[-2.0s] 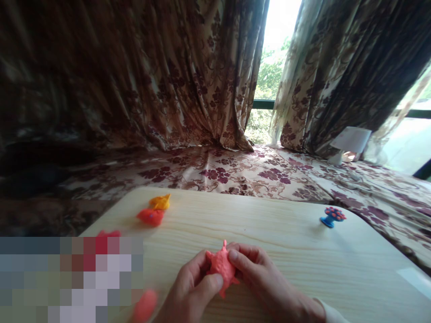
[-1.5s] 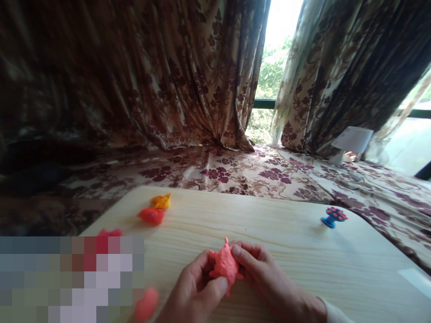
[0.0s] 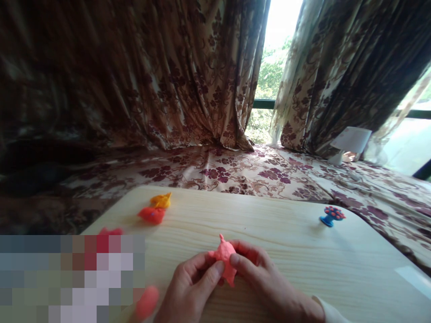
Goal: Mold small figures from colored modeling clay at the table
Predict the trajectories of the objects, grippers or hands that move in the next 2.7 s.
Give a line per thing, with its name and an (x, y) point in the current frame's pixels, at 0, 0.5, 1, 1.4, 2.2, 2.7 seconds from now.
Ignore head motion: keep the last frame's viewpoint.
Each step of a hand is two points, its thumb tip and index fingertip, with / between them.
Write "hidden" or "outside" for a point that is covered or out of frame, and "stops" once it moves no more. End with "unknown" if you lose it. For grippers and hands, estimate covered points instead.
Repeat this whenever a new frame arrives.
pink spiky clay figure: (225, 258) (227, 259) (227, 260) (226, 259) (224, 270) (223, 273)
left hand: (227, 262)/(232, 262) (234, 270)/(238, 269) (230, 269)/(237, 267) (225, 263)/(231, 261) (221, 261)/(222, 264) (220, 262)/(221, 269)
right hand: (227, 254)/(215, 256) (226, 258)/(220, 267) (230, 259)/(219, 260) (232, 269)/(216, 254) (229, 276)/(225, 271) (227, 285)/(225, 273)

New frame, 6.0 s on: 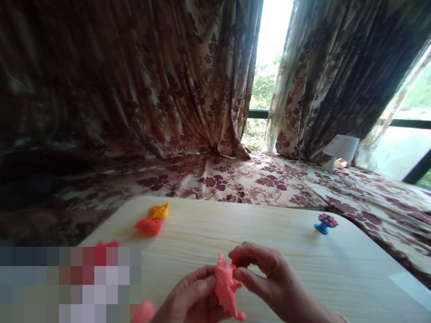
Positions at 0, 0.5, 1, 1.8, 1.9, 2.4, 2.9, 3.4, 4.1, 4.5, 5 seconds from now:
pink spiky clay figure: (226, 286) (227, 288) (230, 284) (225, 271) (226, 272) (229, 281) (220, 268) (218, 262) (236, 297) (236, 306) (237, 318)
right hand: (233, 271)/(229, 274) (240, 256)/(235, 274) (235, 263)/(238, 280) (237, 250)/(232, 263) (235, 252)/(234, 268) (233, 256)/(236, 279) (235, 262)/(229, 260) (233, 260)/(227, 263) (236, 277)/(225, 263) (237, 292)/(220, 262) (236, 302)/(217, 271)

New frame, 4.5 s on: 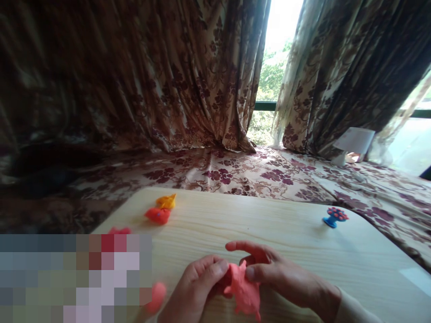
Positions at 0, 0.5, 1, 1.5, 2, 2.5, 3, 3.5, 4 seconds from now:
pink spiky clay figure: (244, 290) (245, 301) (253, 295) (252, 292) (247, 291) (240, 282) (240, 280) (239, 288) (240, 290)
left hand: (229, 261)/(229, 282) (235, 271)/(232, 288) (243, 284)/(246, 272) (233, 266)/(238, 265) (234, 272)/(238, 283) (218, 251)/(224, 255) (222, 253)/(225, 274) (231, 267)/(224, 291) (232, 270)/(224, 294)
right hand: (245, 277)/(227, 249) (244, 286)/(224, 258) (250, 278)/(227, 253) (248, 271)/(227, 249) (248, 271)/(228, 250) (244, 280)/(227, 247) (243, 273)/(228, 245) (241, 281)/(226, 249) (242, 282)/(226, 249)

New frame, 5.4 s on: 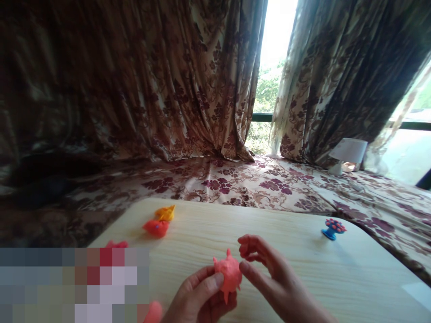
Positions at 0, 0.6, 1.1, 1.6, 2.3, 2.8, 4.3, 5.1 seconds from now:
pink spiky clay figure: (229, 274) (227, 281) (228, 277) (227, 276) (228, 280) (232, 286) stops
left hand: (225, 273)/(229, 266) (231, 284)/(235, 275) (227, 277)/(229, 267) (227, 280)/(232, 263) (232, 294)/(233, 275) (225, 287)/(227, 262) (230, 292)/(228, 267) (233, 291)/(236, 275)
right hand: (239, 266)/(237, 245) (237, 278)/(236, 275) (246, 257)/(243, 263) (232, 281)/(234, 276) (235, 271)/(236, 283) (239, 277)/(238, 284) (235, 272)/(238, 285) (239, 260)/(237, 287)

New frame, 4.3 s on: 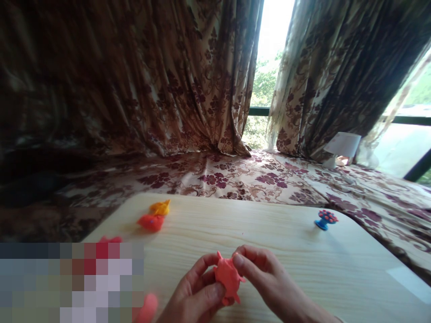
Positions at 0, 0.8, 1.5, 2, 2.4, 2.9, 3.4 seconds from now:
left hand: (224, 282)/(222, 259) (227, 282)/(230, 266) (229, 287)/(231, 274) (231, 289)/(233, 279) (227, 283)/(228, 268) stops
right hand: (229, 264)/(232, 275) (233, 252)/(231, 277) (233, 255)/(233, 279) (232, 264)/(232, 281) (231, 276)/(229, 277) stops

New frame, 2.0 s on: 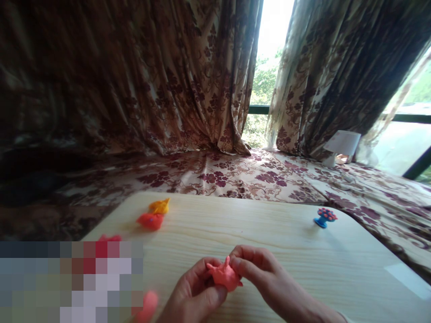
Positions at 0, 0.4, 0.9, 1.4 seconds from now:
left hand: (230, 287)/(232, 276) (226, 281)/(228, 266) stops
right hand: (231, 262)/(231, 278) (230, 273)/(229, 275) stops

